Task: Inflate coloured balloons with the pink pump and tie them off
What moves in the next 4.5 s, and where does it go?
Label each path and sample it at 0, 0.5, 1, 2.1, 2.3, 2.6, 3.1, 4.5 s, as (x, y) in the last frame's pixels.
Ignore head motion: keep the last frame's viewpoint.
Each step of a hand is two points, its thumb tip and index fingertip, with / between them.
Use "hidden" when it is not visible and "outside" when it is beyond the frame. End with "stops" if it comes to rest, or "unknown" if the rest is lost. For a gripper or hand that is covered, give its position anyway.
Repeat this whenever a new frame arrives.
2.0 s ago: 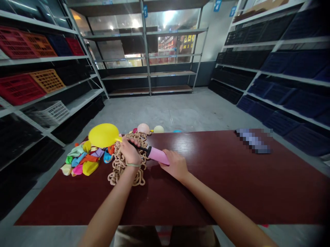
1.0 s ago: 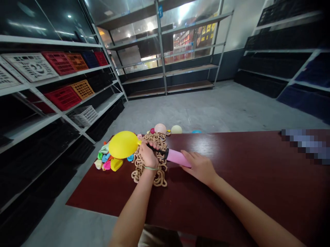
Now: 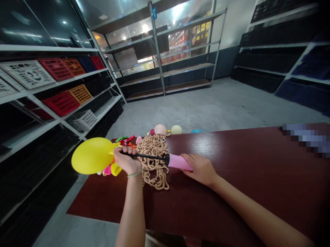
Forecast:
pink balloon pump: (175, 161) (177, 159) (184, 154) (172, 158) (173, 157) (177, 156) (175, 155) (186, 149)
yellow balloon: (93, 156) (122, 140) (135, 137) (116, 137) (94, 121) (132, 142) (94, 136) (110, 148)
left hand: (120, 145)/(121, 149) (147, 139)/(150, 145) (160, 134)/(163, 140) (139, 133)/(138, 138) (126, 127)/(126, 131) (155, 142)/(157, 146) (129, 135)/(129, 139) (137, 143)/(138, 145)
right hand: (184, 167)/(182, 156) (185, 164)/(183, 154) (189, 160)/(189, 150) (180, 165)/(180, 154) (181, 164)/(181, 154) (185, 162)/(184, 153) (183, 161)/(183, 152) (196, 152)/(192, 142)

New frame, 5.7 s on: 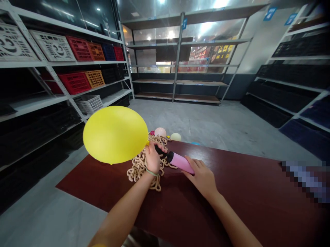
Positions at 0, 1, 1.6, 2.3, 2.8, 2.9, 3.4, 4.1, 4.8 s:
yellow balloon: (115, 134) (121, 145) (111, 145) (104, 154) (105, 142) (103, 146) (104, 143) (111, 148) (100, 126)
left hand: (154, 141)/(156, 146) (155, 141)/(159, 147) (149, 142)/(154, 147) (146, 143)/(151, 147) (140, 137)/(144, 142) (136, 138)/(140, 142) (143, 140)/(149, 143) (154, 141)/(158, 146) (135, 131)/(138, 136)
right hand: (185, 170)/(185, 157) (182, 170)/(184, 158) (185, 168)/(187, 156) (184, 168)/(186, 156) (192, 164)/(193, 153) (187, 165)/(188, 154) (189, 164)/(188, 153) (182, 166)/(184, 154) (183, 169)/(181, 158)

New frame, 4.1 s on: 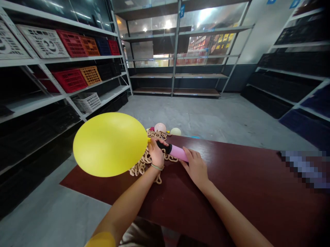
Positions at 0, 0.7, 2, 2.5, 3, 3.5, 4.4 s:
pink balloon pump: (176, 152) (174, 157) (173, 165) stops
yellow balloon: (110, 144) (98, 123) (175, 129) (180, 127) (185, 124) (172, 125) (173, 128)
left hand: (153, 136)/(157, 140) (134, 127)/(137, 131) (168, 149)/(165, 154) (168, 149)/(166, 154) (166, 142)/(164, 148) (156, 139)/(155, 142) (158, 139)/(157, 143)
right hand: (182, 159)/(183, 148) (183, 162)/(180, 152) (188, 149)/(183, 140) (171, 146)/(161, 141) (175, 142)/(164, 137) (167, 152)/(166, 155) (166, 134)/(165, 135)

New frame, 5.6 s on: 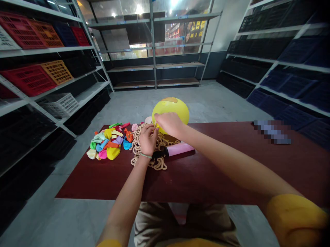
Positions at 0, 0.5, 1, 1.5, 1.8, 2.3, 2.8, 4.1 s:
yellow balloon: (171, 113) (168, 114) (154, 110) (161, 111) (159, 112) (164, 114) stops
left hand: (157, 128)/(158, 130) (153, 127)/(154, 130) (156, 128)/(156, 132) (153, 128)/(154, 129) (155, 132)/(158, 128) (166, 133)/(167, 135) (165, 135)/(162, 139) (162, 128)/(160, 130)
right hand: (160, 122)/(156, 123) (166, 129)/(167, 130) (162, 126)/(159, 126) (170, 122)/(168, 123) (171, 122)/(169, 123) (170, 120)/(169, 122) (168, 123)/(169, 123) (178, 121)/(175, 120)

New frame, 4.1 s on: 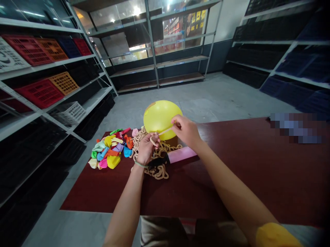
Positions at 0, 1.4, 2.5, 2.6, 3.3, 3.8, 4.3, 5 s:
yellow balloon: (163, 119) (159, 117) (160, 117) (163, 119) (166, 119) (159, 117) (171, 79) (171, 79)
beige plastic chain link: (154, 142) (154, 142) (158, 142) (158, 141) (157, 141) (159, 140) (173, 106) hidden
left hand: (159, 135)/(158, 136) (154, 137)/(153, 137) (158, 139)/(156, 138) (155, 137)/(154, 138) (156, 136)/(155, 136) (158, 137)/(157, 137) (166, 140)/(162, 127) (144, 136)/(146, 134)
right hand: (176, 126)/(173, 125) (159, 138)/(160, 140) (167, 133)/(167, 134) (174, 128)/(172, 130) (164, 132)/(167, 133) (168, 129)/(169, 131) (186, 138)/(182, 133) (178, 164)/(174, 155)

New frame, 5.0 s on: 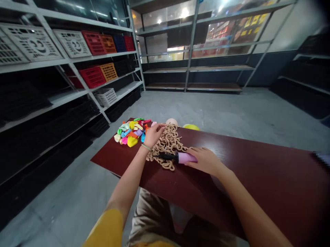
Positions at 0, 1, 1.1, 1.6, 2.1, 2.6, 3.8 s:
pink balloon pump: (184, 158) (191, 141) (194, 139) (198, 139) (194, 140) (186, 143) (188, 142)
orange balloon: (146, 129) (151, 127) (154, 124) (173, 126) (166, 131) (162, 125) (164, 125)
left hand: (163, 128)/(165, 127) (150, 120)/(152, 123) (153, 116)/(159, 120) (169, 129)/(170, 123) (165, 127)/(167, 124) (156, 123)/(152, 118) (166, 125)/(161, 119)
right hand: (186, 162)/(185, 153) (190, 145)/(195, 137) (194, 144)/(198, 137) (194, 144)/(201, 135) (192, 145)/(198, 135) (189, 149)/(191, 138) (189, 148)/(192, 138)

